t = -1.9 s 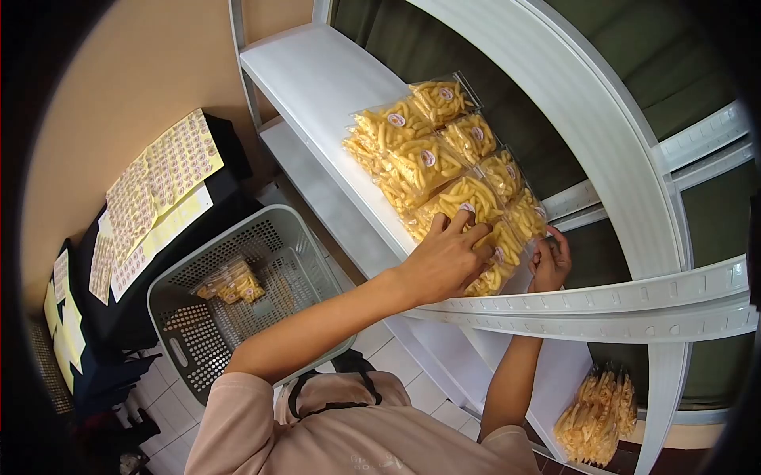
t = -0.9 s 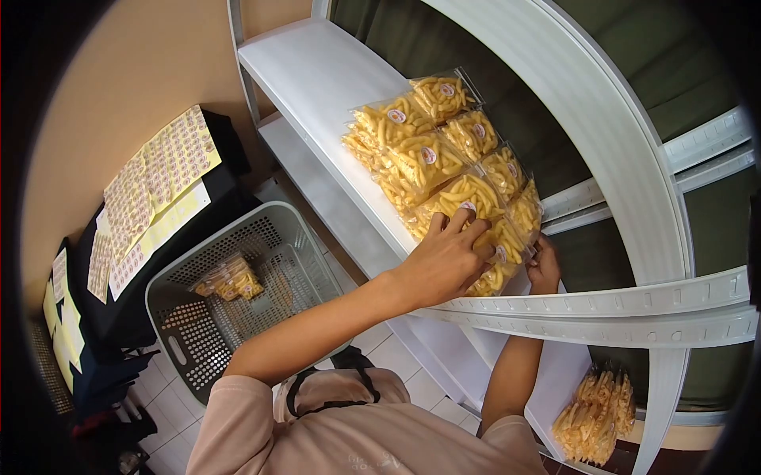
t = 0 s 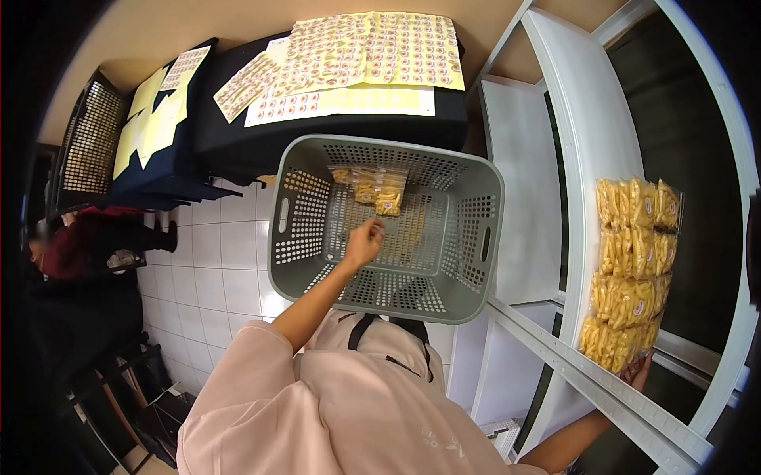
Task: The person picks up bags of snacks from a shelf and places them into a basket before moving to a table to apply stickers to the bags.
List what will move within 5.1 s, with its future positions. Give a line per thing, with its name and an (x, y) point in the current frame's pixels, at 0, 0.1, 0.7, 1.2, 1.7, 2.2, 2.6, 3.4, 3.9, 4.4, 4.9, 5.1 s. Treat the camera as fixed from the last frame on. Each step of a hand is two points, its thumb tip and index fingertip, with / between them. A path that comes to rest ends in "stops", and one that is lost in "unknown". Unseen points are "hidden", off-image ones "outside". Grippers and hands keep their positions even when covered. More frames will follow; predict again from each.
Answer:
clear bag of yellow snacks: (388, 202) (388, 202) (388, 202) (388, 202) (389, 201) (391, 206) (413, 245) (448, 287) (494, 418) (623, 407) (644, 333) (642, 330)
clear bag of yellow snacks: (365, 192) (365, 192) (365, 192) (365, 192) (365, 192) (365, 192) (365, 192) (366, 194) (364, 214) (463, 219) (623, 279) (646, 294)
left hand: (382, 233)/(382, 227) (370, 226)/(370, 221) (374, 205)/(373, 198) (374, 208)/(369, 201) (383, 197)/(369, 193) (376, 204)/(377, 204) (387, 219)/(389, 222) (368, 203)/(360, 194) (364, 214)/(365, 216) (458, 244)/(465, 222) (628, 304)/(624, 281) (655, 309)/(647, 295)
right hand: (646, 355)/(640, 348) (647, 353)/(644, 347) (655, 353)/(659, 351) (652, 323)/(653, 315) (648, 427)/(650, 411) (478, 372)/(471, 376) (394, 253)/(404, 247) (435, 292)/(440, 286) (510, 429)/(507, 404) (624, 425)/(627, 418) (654, 370)/(658, 366) (658, 351)/(662, 349)

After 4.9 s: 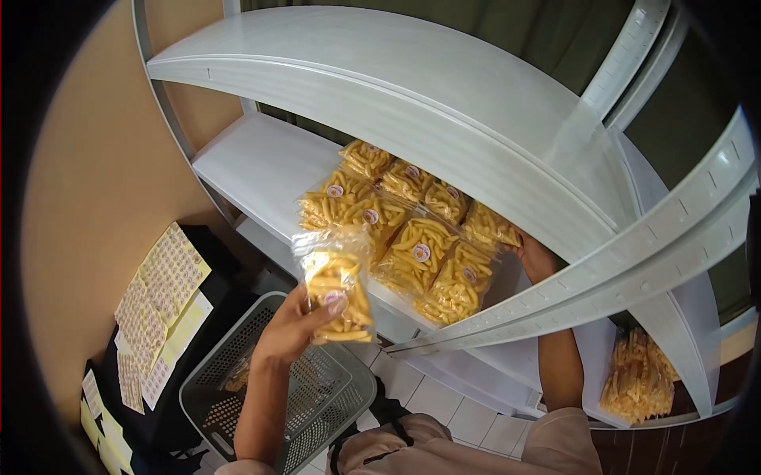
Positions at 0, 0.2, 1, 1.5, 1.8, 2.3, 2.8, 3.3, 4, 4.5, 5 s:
clear bag of yellow snacks: (335, 285) (371, 259) (451, 204) (457, 204) (454, 202) (448, 197) stops
clear bag of yellow snacks: (265, 364) (265, 364) (265, 364) (265, 364) (265, 364) (265, 364) (265, 364) (270, 367) (275, 370) (449, 435) (574, 265)
clear bag of yellow snacks: hidden hidden (248, 375) (248, 375) (248, 375) (248, 375) (246, 377) (252, 375) (254, 388) (254, 381) (267, 251)
left hand: (340, 305)/(339, 284) (376, 265)/(374, 258) (466, 179)/(460, 157) (475, 188)/(466, 178) (479, 188)/(468, 166) (230, 357)/(231, 356) (249, 380)/(237, 379) (253, 380)/(244, 379) (259, 395)/(255, 390) (260, 395)/(255, 383) (270, 250)/(273, 245)
right hand: (534, 233)/(538, 221) (516, 220)/(521, 210) (485, 233)/(487, 211) (496, 230)/(498, 214) (554, 235)/(547, 227) (455, 397)/(430, 401) (270, 372)/(278, 365) (269, 374)/(275, 362) (276, 381)/(278, 373) (465, 434)/(451, 414) (585, 304)/(585, 294)

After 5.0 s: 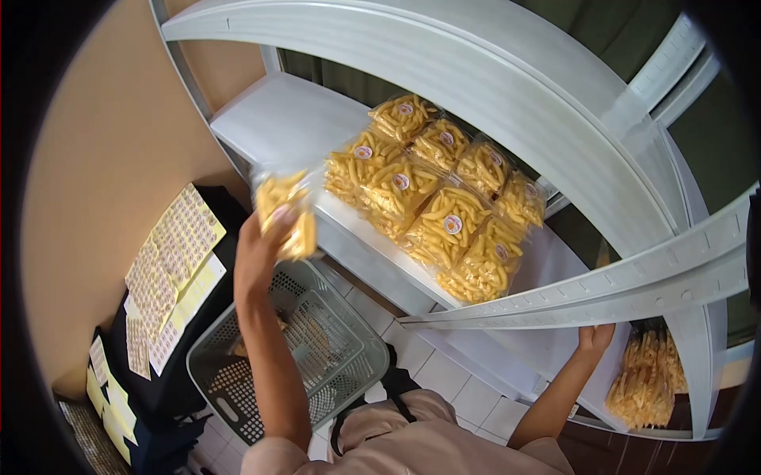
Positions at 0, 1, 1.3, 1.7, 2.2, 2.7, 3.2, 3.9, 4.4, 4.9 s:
clear bag of yellow snacks: (603, 256) (525, 192) (522, 198) stops
clear bag of yellow snacks: (287, 213) (448, 144) (446, 145) (448, 150) (448, 150) (440, 141) stops
clear bag of yellow snacks: (243, 348) (243, 348) (243, 348) (243, 348) (243, 348) (243, 348) (243, 348) (244, 351) (255, 350) (248, 364)
left hand: (290, 212)/(293, 207) (463, 121)/(451, 106) (467, 124)/(462, 113) (477, 131)/(469, 126) (488, 121)/(478, 113) (306, 260)/(313, 243) (271, 361)/(271, 360) (251, 346)/(237, 351) (256, 353)/(249, 355) (251, 369)/(246, 362)
right hand: (609, 300)/(609, 289) (541, 184)/(545, 173) (542, 187)/(547, 179) (549, 189)/(551, 179) (535, 199)/(534, 185) (616, 307)/(614, 283) (330, 375)/(327, 372) (274, 327)/(280, 317) (274, 330)/(274, 329) (257, 339)/(257, 323)

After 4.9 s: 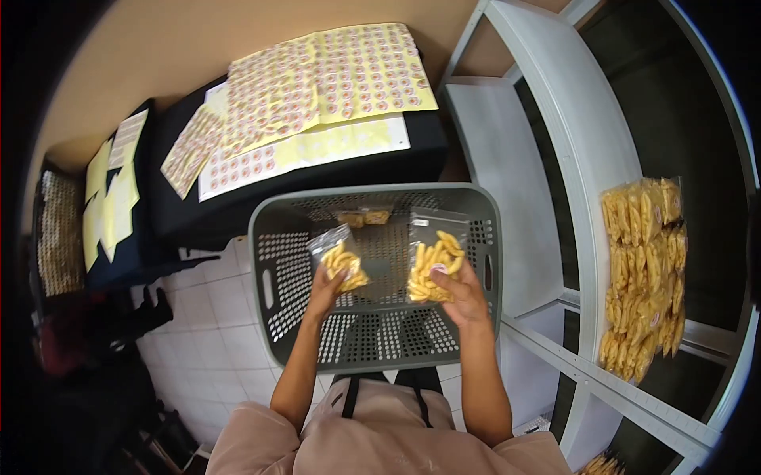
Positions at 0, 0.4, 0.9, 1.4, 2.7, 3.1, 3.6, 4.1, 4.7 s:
clear bag of yellow snacks: (339, 260) (411, 276) (599, 268) (677, 326) (655, 355) (650, 354) (644, 350) stops
clear bag of yellow snacks: (436, 256) (504, 336) (534, 376) (541, 384) (537, 392) (536, 392) (568, 373) (649, 321) (659, 303)
left hand: (347, 272)/(340, 256) (424, 298)/(418, 281) (617, 303)/(612, 270) (692, 329)/(696, 301) (663, 373)/(670, 361) (661, 371)/(666, 357) (601, 355)/(594, 335) (661, 344)/(655, 321) (672, 314)/(673, 285)
right hand: (436, 274)/(437, 249) (506, 359)/(506, 331) (533, 394)/(536, 370) (540, 403)/(540, 383) (542, 401)/(540, 380) (543, 399)/(540, 378) (568, 391)/(568, 373) (591, 387)/(593, 370) (565, 385)/(561, 379)

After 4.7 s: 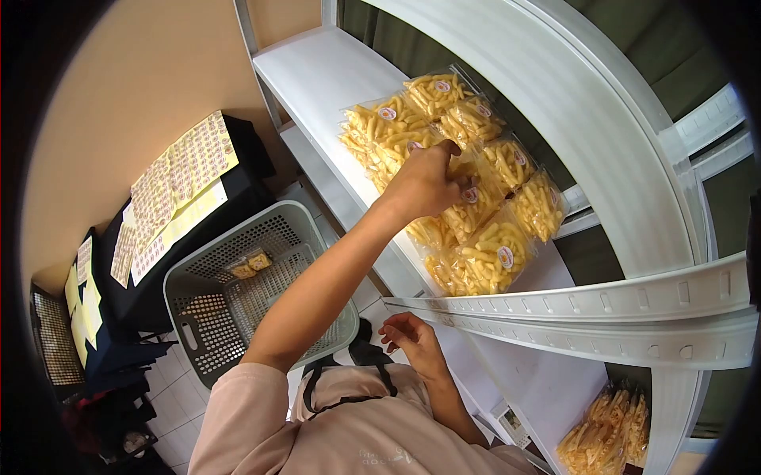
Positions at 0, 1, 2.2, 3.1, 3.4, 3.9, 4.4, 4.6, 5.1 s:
clear bag of yellow snacks: (468, 190) (469, 198) (458, 201) stops
clear bag of yellow snacks: (240, 270) (240, 270) (240, 270) (238, 276) (232, 287) (218, 279) (228, 263) (239, 195) (383, 99)
clear bag of yellow snacks: (258, 260) (258, 260) (258, 260) (263, 269) (265, 275) (296, 267) (328, 285) (337, 293) (359, 300)
left hand: (465, 186)/(450, 158) (496, 217)/(501, 188) (233, 297)/(234, 300) (246, 282)/(240, 279) (244, 299)/(240, 290) (231, 288)/(235, 283) (248, 273)/(250, 267) (256, 199)/(263, 197) (395, 91)/(379, 83)
right hand: (387, 329)/(385, 325) (377, 330)/(377, 326) (274, 280)/(277, 282) (262, 275)/(269, 267) (264, 283)/(266, 279) (285, 281)/(290, 267) (319, 296)/(320, 286) (330, 306)/(329, 297) (358, 312)/(355, 303)

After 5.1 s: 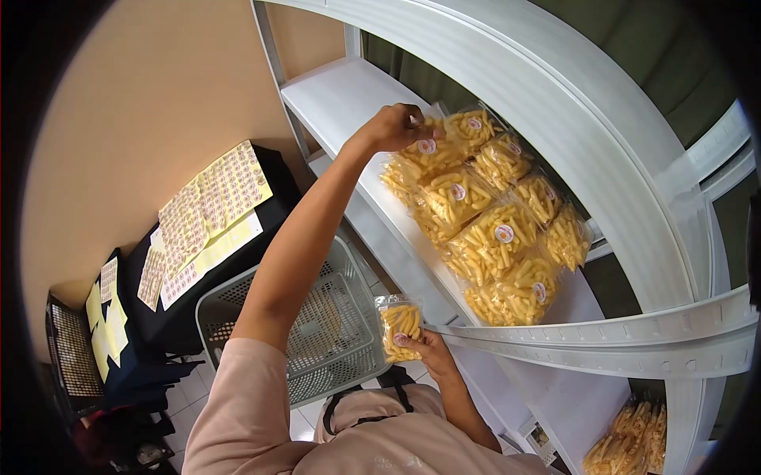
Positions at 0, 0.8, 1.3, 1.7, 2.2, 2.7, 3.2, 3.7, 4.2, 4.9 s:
clear bag of yellow snacks: (428, 145) (444, 158) (444, 158) (444, 158) (444, 158) (444, 158) (444, 158) hidden hidden hidden
clear bag of yellow snacks: (400, 329) (406, 318) (407, 252) (453, 176) (457, 183) (466, 190) (466, 190) hidden hidden hidden
left hand: (435, 133)/(418, 123) (387, 225)/(368, 216) (396, 265)/(394, 257) (447, 155)/(435, 140) (450, 164)/(446, 147) (456, 186)/(455, 171) (238, 372)/(231, 370) (249, 407)/(244, 407) (221, 448)/(217, 442) (155, 459)/(157, 457)
right hand: (401, 342)/(397, 333) (410, 327)/(405, 316) (437, 304)/(423, 291) (411, 336)/(403, 333) (409, 336)/(402, 335) (404, 340)/(399, 339) (388, 347)/(391, 330) (388, 317)/(385, 302) (342, 338)/(348, 332) (151, 326)/(151, 318)

